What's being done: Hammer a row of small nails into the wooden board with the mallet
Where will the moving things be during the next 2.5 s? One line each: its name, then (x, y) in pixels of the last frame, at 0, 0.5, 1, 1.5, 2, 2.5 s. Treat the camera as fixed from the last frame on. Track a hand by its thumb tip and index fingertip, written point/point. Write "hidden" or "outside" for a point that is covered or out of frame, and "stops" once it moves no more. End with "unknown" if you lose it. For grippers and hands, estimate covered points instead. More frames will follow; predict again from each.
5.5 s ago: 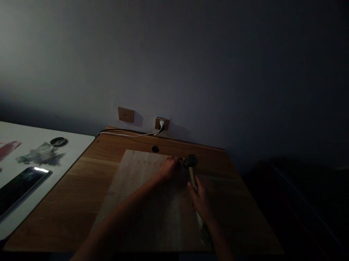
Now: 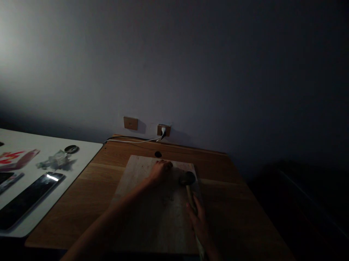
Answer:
left hand: (167, 169)/(171, 168) (168, 170)/(170, 170) (167, 169)/(171, 163) (168, 169)/(170, 163) (173, 192)/(175, 193) (160, 167)/(165, 167)

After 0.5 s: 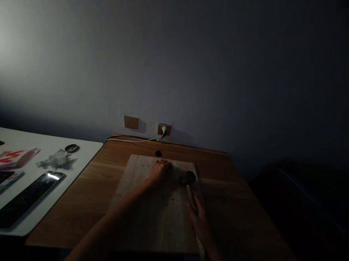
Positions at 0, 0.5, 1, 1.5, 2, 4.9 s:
left hand: (169, 169)/(171, 169) (167, 169)/(171, 163) (168, 169)/(170, 162) (173, 191)/(176, 192) (160, 167)/(165, 166) (163, 193)/(166, 196)

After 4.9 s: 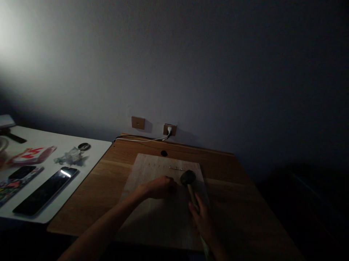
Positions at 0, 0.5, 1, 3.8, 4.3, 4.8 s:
left hand: (169, 190)/(172, 194) (161, 166)/(166, 165) (161, 166)/(166, 166) (156, 165)/(161, 164) (155, 167)/(160, 167) (155, 167)/(160, 168)

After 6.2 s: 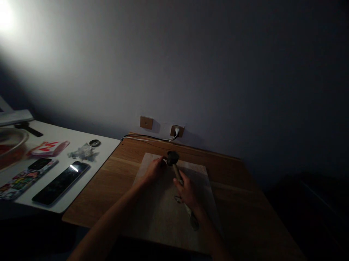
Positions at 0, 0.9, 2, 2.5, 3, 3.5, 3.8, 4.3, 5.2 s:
rubber mallet with black head: (180, 181) (195, 193) (198, 203) (198, 202) (192, 195) (173, 179) (173, 179) (196, 198) (195, 200)
left hand: (163, 167)/(168, 160) (170, 180)/(175, 175) (159, 164)/(163, 162) (161, 165)/(164, 164) (159, 165)/(163, 160) (158, 166)/(162, 158) (159, 166)/(163, 158) (172, 195)/(179, 193) (153, 164)/(158, 162)
right hand: (174, 178)/(174, 169) (187, 189)/(188, 181) (193, 200)/(194, 192) (193, 200)/(192, 192) (186, 193)/(187, 185) (167, 176)/(168, 168) (167, 175)/(168, 167) (189, 194)/(191, 186) (190, 198)/(192, 189)

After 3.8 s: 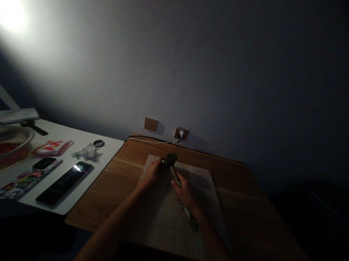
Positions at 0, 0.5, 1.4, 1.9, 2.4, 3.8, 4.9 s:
rubber mallet with black head: (178, 183) (202, 204) (200, 206) (200, 207) hidden (174, 179) (181, 202)
left hand: (163, 169)/(167, 160) (177, 200)/(184, 198) (157, 166)/(162, 165) (157, 167)/(162, 166) (159, 167)/(162, 166) (158, 167)/(160, 157) (156, 172)/(158, 164)
right hand: (172, 179)/(173, 171) (195, 200)/(196, 191) (195, 203)/(197, 194) (195, 203)/(197, 194) unknown

